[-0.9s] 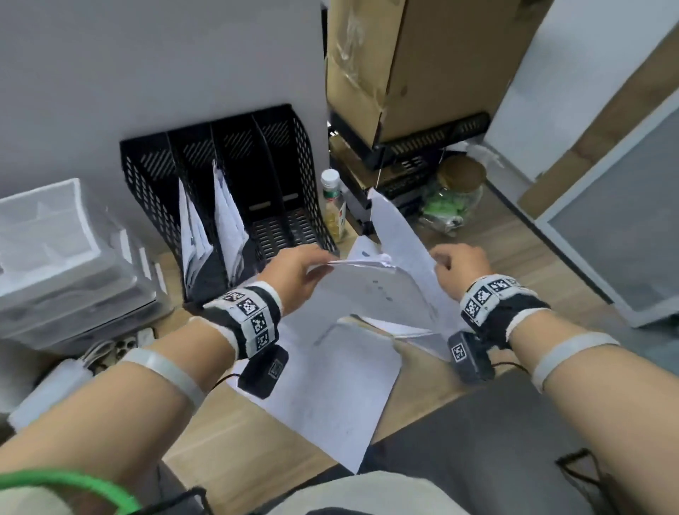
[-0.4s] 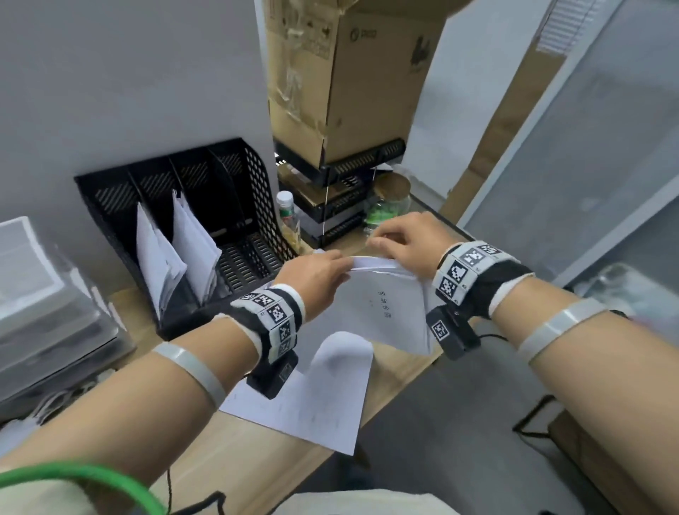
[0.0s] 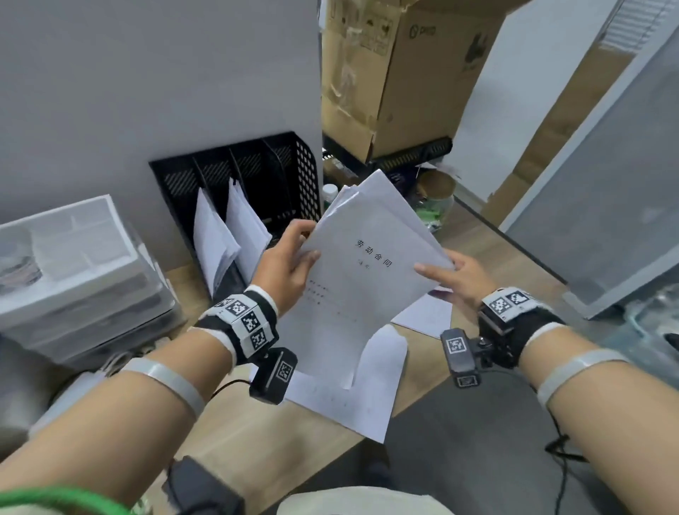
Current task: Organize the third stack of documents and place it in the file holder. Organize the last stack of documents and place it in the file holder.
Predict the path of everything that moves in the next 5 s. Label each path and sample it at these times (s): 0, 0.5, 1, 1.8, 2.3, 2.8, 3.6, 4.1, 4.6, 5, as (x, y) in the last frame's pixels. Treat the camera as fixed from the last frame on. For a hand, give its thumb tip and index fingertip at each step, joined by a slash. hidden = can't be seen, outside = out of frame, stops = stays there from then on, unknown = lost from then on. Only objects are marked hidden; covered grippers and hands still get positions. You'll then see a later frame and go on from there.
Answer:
white document stack with title page: (355, 274) (319, 265) (341, 309) (329, 208) (300, 188) (279, 173) (280, 218) stops
white document stack with faint print: (355, 388) (355, 388) (355, 388) (355, 388) (355, 388) (355, 388) (355, 388) (333, 381) (336, 385) (384, 304)
left hand: (318, 252)/(320, 234) (284, 274)/(280, 259) (308, 311)/(306, 297) (309, 264)/(305, 241) (304, 295)/(272, 239) (306, 254)/(269, 214) (277, 283)/(278, 293) (290, 383)/(273, 363) (290, 373)/(278, 363) (328, 298)/(333, 298)
right hand: (411, 268)/(413, 258) (357, 269)/(355, 262) (368, 316)/(370, 319) (304, 234)/(314, 241) (300, 197)/(305, 187) (285, 172)/(290, 163) (312, 261)/(310, 267) (354, 364)/(342, 320) (361, 348)/(355, 340) (422, 280)/(443, 265)

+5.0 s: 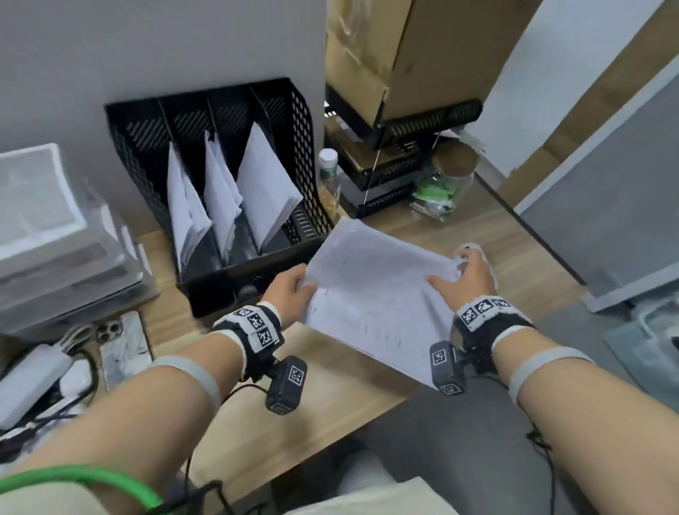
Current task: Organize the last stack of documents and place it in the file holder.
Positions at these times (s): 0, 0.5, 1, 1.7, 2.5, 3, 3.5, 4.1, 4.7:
white document stack with faint print: (379, 297) (397, 279) (393, 281) (376, 244) (352, 281) (362, 203) (347, 143) (330, 125) (302, 130)
left hand: (314, 288)/(319, 288) (352, 262)/(347, 252) (349, 262)/(346, 238) (330, 218)/(324, 207) (321, 296)/(315, 300) (305, 251)/(318, 246) (318, 271)/(302, 184) (355, 230)/(303, 172) (324, 203)/(298, 189)
right hand: (425, 276)/(452, 260) (450, 297)/(452, 291) (445, 297)/(444, 290) (408, 236)/(407, 234) (368, 296)/(372, 296) (281, 240)/(302, 236) (344, 180)/(351, 172) (340, 140)/(341, 137) (309, 155)/(317, 163)

